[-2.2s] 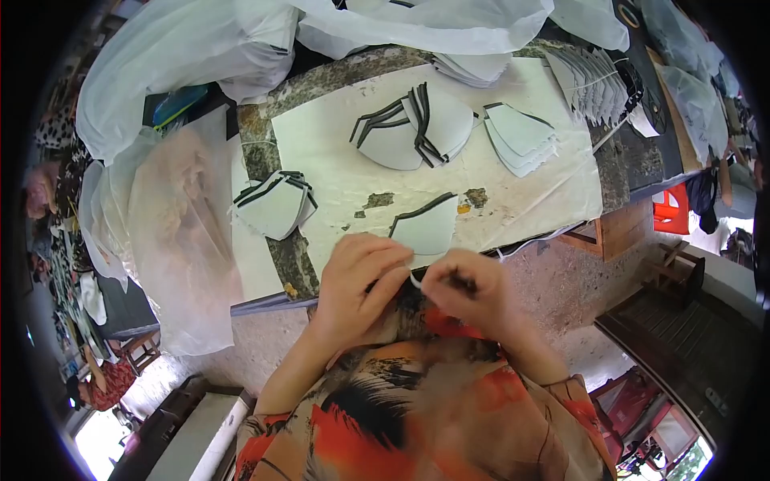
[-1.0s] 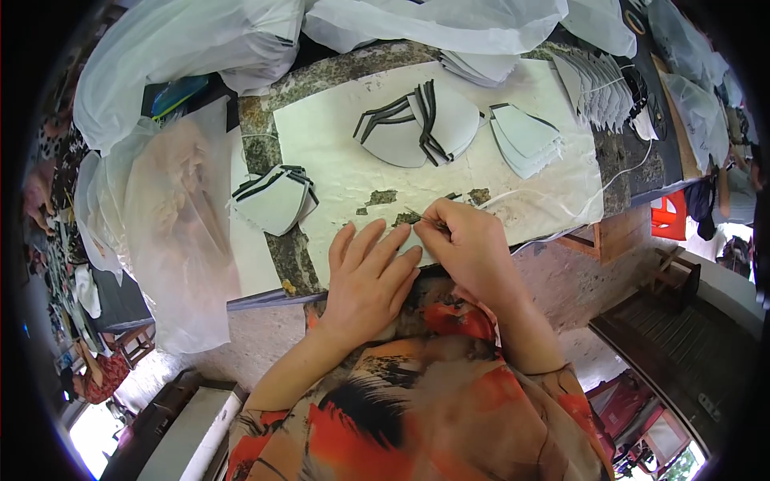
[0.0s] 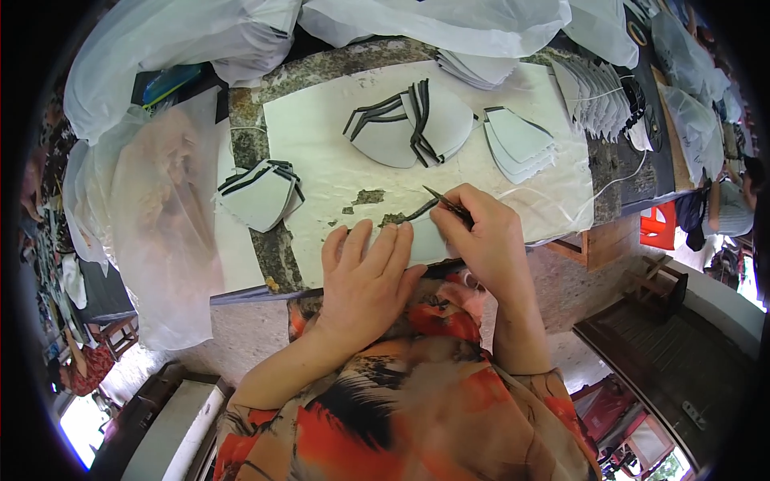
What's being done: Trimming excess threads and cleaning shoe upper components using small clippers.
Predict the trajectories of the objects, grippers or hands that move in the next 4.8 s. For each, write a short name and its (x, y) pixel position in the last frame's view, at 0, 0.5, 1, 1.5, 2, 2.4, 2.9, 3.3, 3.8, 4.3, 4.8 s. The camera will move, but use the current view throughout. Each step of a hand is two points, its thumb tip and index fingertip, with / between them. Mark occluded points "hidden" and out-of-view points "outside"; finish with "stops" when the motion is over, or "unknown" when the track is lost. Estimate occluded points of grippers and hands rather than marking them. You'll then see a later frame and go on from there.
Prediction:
small black thread clippers: (450, 206) (452, 200) (460, 190) (459, 186) (459, 180) (471, 205) (463, 221) (460, 233) (459, 237) (453, 240) (447, 266)
gray shoe panel with black trim: (422, 237) (429, 236) (434, 233) (438, 232) (438, 231) (427, 242) (417, 250) (414, 262) (407, 272) (416, 271) (382, 282)
thin white tape strip: (547, 198) (552, 193) (560, 202) (559, 202) (563, 206) (557, 200) (552, 201) (550, 195) (552, 194) (556, 192) (551, 197)
left hand: (414, 269)/(407, 226) (414, 267)/(413, 223) (416, 265)/(428, 216) (416, 261)/(433, 207) (423, 249)/(427, 203) (416, 264)/(409, 217) (413, 265)/(389, 225) (410, 258)/(401, 242) (386, 267)/(402, 243) (419, 271)/(417, 253) (401, 264)/(410, 246)
right hand: (437, 212)/(448, 208) (442, 205)/(453, 198) (448, 196)/(460, 193) (449, 191)/(463, 188) (453, 191)/(468, 188) (456, 218)/(464, 207) (450, 238)/(456, 224) (448, 252)/(452, 243) (443, 261)/(442, 249) (441, 265)/(446, 253) (457, 267)/(445, 253)

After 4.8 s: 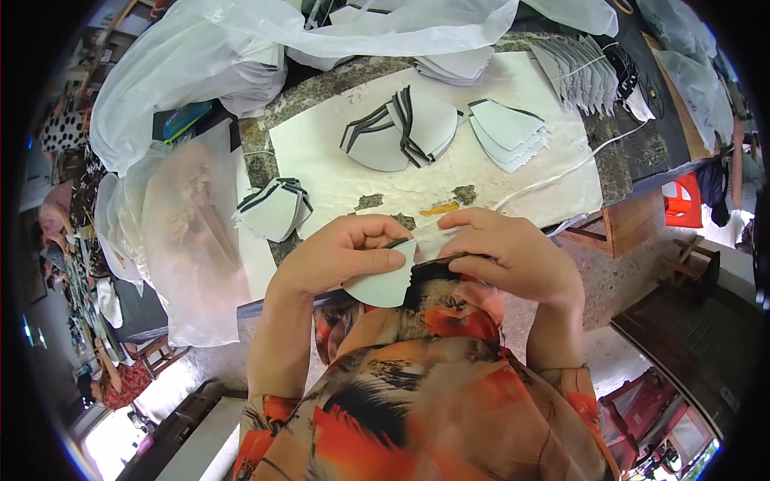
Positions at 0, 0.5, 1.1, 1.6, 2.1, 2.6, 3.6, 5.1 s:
small black thread clippers: (448, 260) (438, 218) (515, 196) (574, 179) (574, 170) (471, 180) (480, 152) (431, 257)
gray shoe panel with black trim: (384, 278) (403, 272) (416, 266) (503, 198) (510, 130) stops
gray shoe panel with black trim: (432, 124) (432, 124) (432, 124) (432, 124) (430, 126) (416, 151) (422, 167) (413, 233)
thin white tape strip: (549, 180) (550, 172) (560, 174) (605, 148) (605, 148) (605, 148) (605, 148) (536, 177)
left hand: (402, 261)/(413, 244) (412, 252)/(424, 227) (425, 246)/(433, 220) (429, 214)/(427, 179) (424, 167)/(427, 123) (386, 183)/(418, 158) (409, 178)/(407, 163) (395, 250)/(402, 244)
right hand: (457, 260)/(445, 247) (448, 222)/(441, 223) (456, 207)/(449, 237) (537, 180)/(538, 188) (550, 165)/(545, 159) (452, 185)/(459, 150) (444, 158)/(451, 154) (412, 269)/(416, 224)

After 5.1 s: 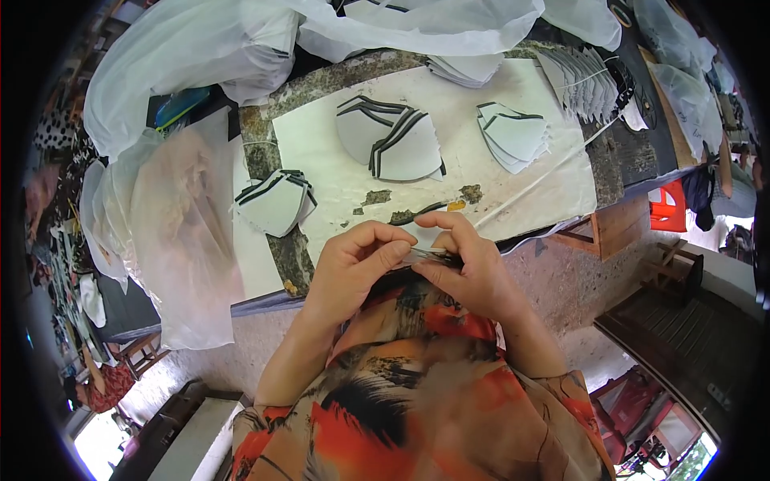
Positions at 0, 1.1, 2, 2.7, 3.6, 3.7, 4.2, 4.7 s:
small black thread clippers: (438, 255) (426, 227) (417, 221) (423, 220) (438, 212) (438, 210) (456, 196) (461, 187)
gray shoe panel with black trim: (422, 231) (401, 242) (395, 246) (404, 246) (416, 240) (417, 239) (429, 234) (437, 231)
thin white tape strip: (537, 180) (533, 197) (533, 194) (538, 195) (546, 191) (546, 190) (556, 185) (558, 179)
left hand: (403, 248)/(408, 241) (399, 273)/(403, 251) (395, 267)/(398, 251) (399, 265)/(400, 254) (401, 262)/(406, 231) (401, 262)/(406, 230) (405, 266)/(419, 222) (408, 262)/(428, 214)
right hand: (419, 267)/(423, 222) (410, 226)/(417, 226) (408, 225)/(416, 223) (416, 223)/(425, 222) (432, 217)/(440, 213) (430, 216)/(439, 213) (445, 202)/(457, 195) (452, 197)/(460, 188)

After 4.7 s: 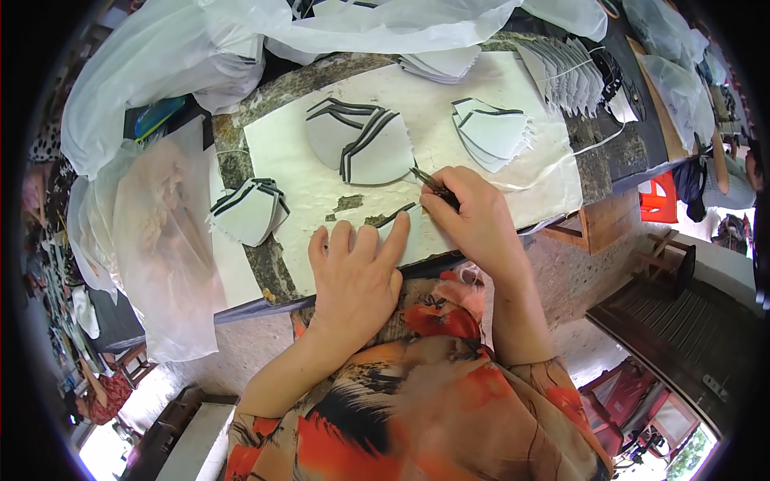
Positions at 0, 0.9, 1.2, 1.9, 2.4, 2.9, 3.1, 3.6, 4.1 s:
small black thread clippers: (437, 188) (436, 188) (440, 190) (450, 200) (440, 236) (421, 266) (418, 245) (420, 231) hidden
gray shoe panel with black trim: (411, 236) (411, 236) (395, 239) (398, 251) (389, 270) (366, 287) (360, 288) (384, 285) (396, 280)
thin white tape strip: (541, 176) (540, 178) (538, 179) (541, 182) (531, 177) (523, 177) (519, 170) (520, 170) (526, 168)
left hand: (385, 267)/(403, 217) (384, 263)/(409, 212) (370, 268)/(378, 233) (388, 270)/(377, 235) (374, 283)/(369, 265) (389, 262)/(381, 262) (383, 259)/(383, 254) (401, 252)/(408, 235) (412, 245)/(415, 230)
right hand: (427, 199)/(436, 189) (430, 197)/(440, 191) (432, 197)/(443, 192) (437, 212)/(447, 200) (424, 265)/(428, 247) (432, 265)/(416, 254) (435, 248)/(418, 236) (423, 241)/(416, 232) (432, 224)/(421, 237)

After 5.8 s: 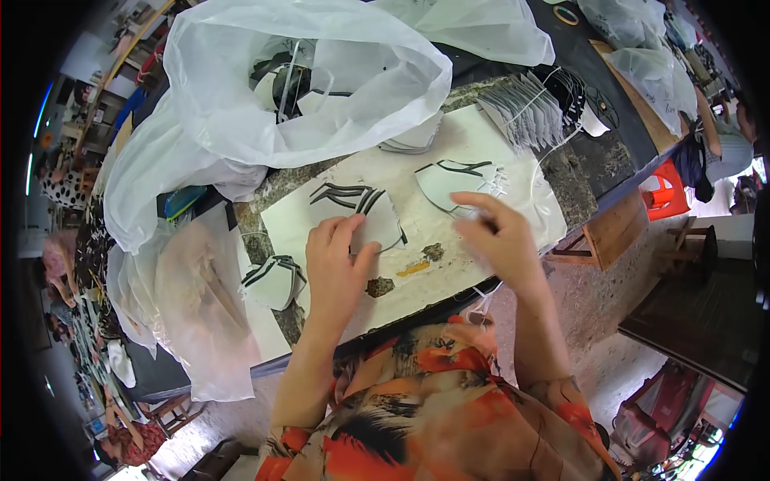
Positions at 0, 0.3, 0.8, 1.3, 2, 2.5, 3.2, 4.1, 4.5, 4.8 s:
small black thread clippers: hidden (397, 208) (405, 212) (450, 205) (478, 273) (454, 292) (437, 305) (416, 295) (408, 293) (409, 292)
gray shoe panel with black trim: (378, 225) (380, 226) (383, 227) (382, 225) (376, 268) (374, 302) (401, 318) (387, 309) stops
thin white tape strip: (537, 168) (537, 168) (537, 168) (537, 168) (537, 168) (537, 168) (518, 216) (506, 219) stops
small stack of gray shoe panels: hidden hidden hidden hidden (374, 228) (359, 231) (353, 235) stops
left hand: (374, 248)/(358, 220) (377, 248)/(367, 220) (378, 248)/(368, 215) (376, 244)/(367, 214) (373, 281)/(358, 269) (370, 303)/(360, 289) (414, 299)/(415, 297) (393, 332)/(394, 317) stops
right hand: (457, 226)/(456, 204) (394, 218)/(392, 187) (403, 218)/(400, 193) (420, 218)/(421, 201) (463, 288)/(443, 264) (439, 308)/(423, 260) (426, 320)/(412, 266) (393, 306)/(400, 302) (392, 298)/(398, 294) (394, 297)/(400, 293)

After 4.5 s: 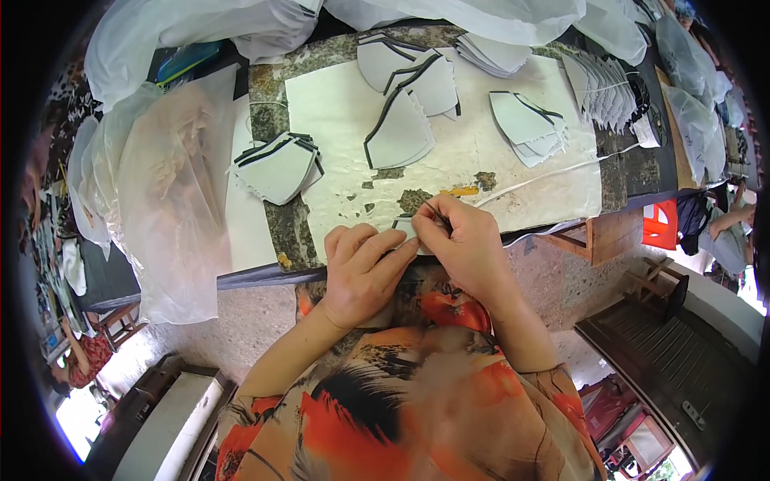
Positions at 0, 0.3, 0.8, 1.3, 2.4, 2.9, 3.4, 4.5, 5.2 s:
small black thread clippers: (439, 219) (440, 218) (440, 218) (446, 214) (455, 200) (459, 192) (464, 190) (477, 203) (457, 238)
gray shoe panel with black trim: (407, 234) (405, 235) (406, 235) (416, 235) (427, 232) (431, 230) (434, 229) (432, 232) (407, 263)
thin white tape strip: (544, 177) (544, 178) (543, 177) (544, 179) (552, 177) (555, 178) (558, 174) (561, 173) (566, 177)
left hand: (405, 259)/(412, 243) (403, 259)/(411, 243) (404, 257)/(411, 243) (405, 255)/(410, 233) (410, 244)/(415, 222) (406, 250)/(429, 217) (413, 249)/(439, 210) (431, 252)/(420, 211) (431, 229)/(431, 230)
right hand: (420, 220)/(425, 217) (423, 219)/(427, 217) (422, 218)/(427, 216) (431, 213)/(441, 211) (448, 206)/(453, 202) (452, 201)/(460, 196) (457, 196)/(466, 192) (462, 218)/(466, 209) (475, 242)/(461, 225)

